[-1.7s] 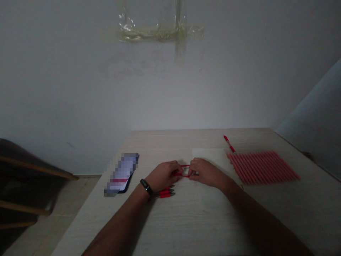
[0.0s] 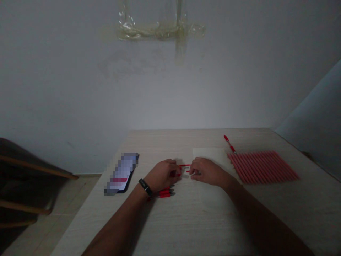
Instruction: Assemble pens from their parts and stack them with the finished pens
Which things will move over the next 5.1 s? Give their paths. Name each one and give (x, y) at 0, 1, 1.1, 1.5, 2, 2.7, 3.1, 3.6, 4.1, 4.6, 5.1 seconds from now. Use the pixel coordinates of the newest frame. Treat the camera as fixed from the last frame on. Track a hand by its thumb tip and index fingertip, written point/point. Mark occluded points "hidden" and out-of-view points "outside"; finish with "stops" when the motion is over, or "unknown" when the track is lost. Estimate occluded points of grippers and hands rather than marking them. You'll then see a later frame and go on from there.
clear pen barrel with red clip end: (177, 176) (184, 179) stops
left hand: (180, 178)/(181, 178) (183, 182)/(184, 181) (184, 182)/(185, 182) (187, 173)/(184, 173) (184, 172)/(184, 173) (176, 172)/(176, 173) (178, 170)/(177, 171) (174, 159)/(172, 162) (165, 154)/(160, 162) (168, 157)/(167, 160) (178, 172)/(178, 173)
right hand: (192, 178)/(191, 175) (196, 169)/(194, 169) (195, 169)/(194, 169) (188, 173)/(190, 172) (187, 173)/(188, 172) (192, 179)/(193, 175) (192, 179)/(193, 177) (201, 158)/(202, 160) (204, 156)/(206, 158) (203, 157)/(204, 160) (194, 171)/(194, 170)

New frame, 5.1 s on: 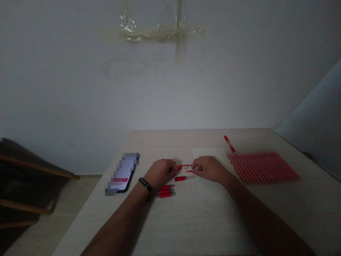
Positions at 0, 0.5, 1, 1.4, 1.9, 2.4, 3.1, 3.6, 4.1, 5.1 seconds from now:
small red and white pen insert: (190, 171) (189, 170) (188, 169) (188, 169) (190, 167) (192, 164) (193, 162) (196, 161) (196, 163) (197, 165)
left hand: (178, 172)/(178, 173) (177, 174)/(178, 175) (180, 171)/(181, 172) (180, 171)/(181, 172) (183, 173)/(183, 174) (186, 178)/(186, 173) (180, 172)/(182, 169) (181, 170)/(182, 168) (183, 176)/(185, 175) (174, 170)/(176, 168)
right hand: (194, 171)/(194, 170) (194, 171)/(193, 171) (193, 172)/(192, 171) (193, 172)/(192, 171) (190, 174)/(188, 173) (192, 167)/(192, 166) (195, 164)/(194, 164) (195, 163)/(191, 159) (196, 165)/(194, 165) (195, 166)/(193, 166)

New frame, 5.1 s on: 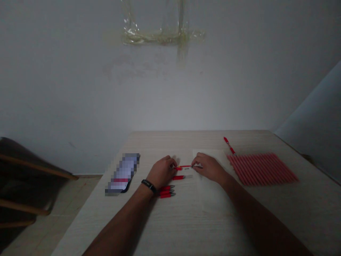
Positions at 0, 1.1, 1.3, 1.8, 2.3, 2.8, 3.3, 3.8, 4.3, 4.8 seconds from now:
clear pen barrel with red clip end: (182, 177) (182, 177) (182, 177) (176, 168) (178, 167) (179, 167) (179, 167) (180, 167) (180, 167) (181, 176)
red pen grip sleeve: (178, 169) (190, 166) (192, 165) (193, 160) (192, 162) (191, 164) (191, 165) (192, 165) (191, 165) (192, 177)
left hand: (175, 170)/(176, 168) (185, 179)/(184, 171) (183, 179)/(183, 177) (178, 169)/(178, 168) (178, 170)/(180, 169) (179, 168)/(183, 167) (180, 169)/(183, 167) (181, 169)/(183, 168) (182, 170)/(182, 168) (179, 180)/(180, 178)
right hand: (195, 167)/(193, 167) (196, 166)/(196, 167) (198, 163)/(199, 164) (200, 159)/(201, 160) (199, 161)/(199, 162) (195, 165)/(196, 165) (194, 165)/(195, 165) (193, 165)/(195, 166) (193, 162)/(196, 167) (196, 163)/(196, 165)

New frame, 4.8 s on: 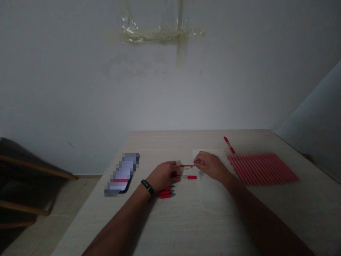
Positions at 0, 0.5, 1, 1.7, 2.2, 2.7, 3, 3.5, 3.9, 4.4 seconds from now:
clear pen barrel with red clip end: (181, 176) (181, 177) (179, 173) (171, 163) (171, 161) (171, 161) (172, 162) (172, 160) stops
red pen grip sleeve: (192, 177) (192, 178) (190, 172) (178, 158) (178, 157) (179, 157) (179, 159) (180, 155) stops
thin red ink refill: (186, 166) (186, 166) (187, 166) (196, 154) (195, 154) (196, 155) (196, 155) (199, 150) stops
left hand: (179, 180)/(180, 178) (181, 179)/(181, 178) (178, 175)/(179, 174) (168, 165)/(171, 163) (169, 164)/(172, 161) (169, 163)/(172, 160) (169, 163)/(173, 161) (172, 163)/(180, 154) stops
right hand: (196, 163)/(196, 165) (195, 166)/(194, 166) (194, 165)/(193, 166) (205, 153)/(203, 155) (204, 153)/(202, 155) (205, 152)/(203, 155) (205, 153)/(203, 155) (206, 149)/(201, 149) stops

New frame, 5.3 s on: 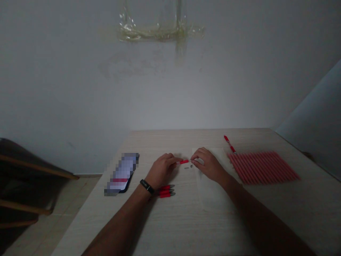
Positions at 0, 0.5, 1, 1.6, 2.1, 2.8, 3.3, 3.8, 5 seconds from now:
small metal spring: (186, 168) (186, 168) (190, 159) (189, 161) (189, 163) (189, 162) (188, 160) hidden hidden
silver pen tip cone: (191, 166) (191, 166) (191, 166) (191, 166) (191, 166) (191, 166) (193, 158) (190, 162) (191, 164)
right hand: (192, 161)/(193, 162) (189, 167)/(188, 165) (192, 160)/(193, 161) (191, 161)/(192, 161) (190, 164)/(190, 164) (191, 163)/(191, 162) (194, 160)/(193, 159) (192, 162)/(191, 162) (192, 162)/(193, 167)

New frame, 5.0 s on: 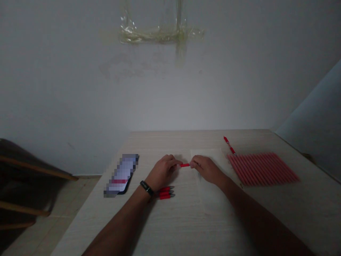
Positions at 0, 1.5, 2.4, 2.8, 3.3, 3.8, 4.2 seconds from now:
clear pen barrel with red clip end: (177, 166) (178, 166) (166, 154) (166, 154) (167, 154) (178, 160) (210, 152)
red pen grip sleeve: (185, 165) (186, 164) (156, 154) (156, 154) (157, 154) (167, 159) (206, 159)
silver pen tip cone: (191, 165) (191, 162) (149, 154) (150, 154) (150, 155) (160, 159) (204, 165)
left hand: (177, 167)/(184, 166) (178, 166)/(179, 168) (171, 154)/(171, 153) (172, 155)/(172, 154) (172, 155)/(172, 154) (181, 162)/(180, 158) (188, 173)/(189, 165)
right hand: (191, 163)/(192, 168) (191, 162)/(191, 164) (191, 165)/(186, 154) (191, 166)/(185, 155) (191, 167)/(185, 155) (190, 163)/(189, 162) (212, 142)/(212, 143)

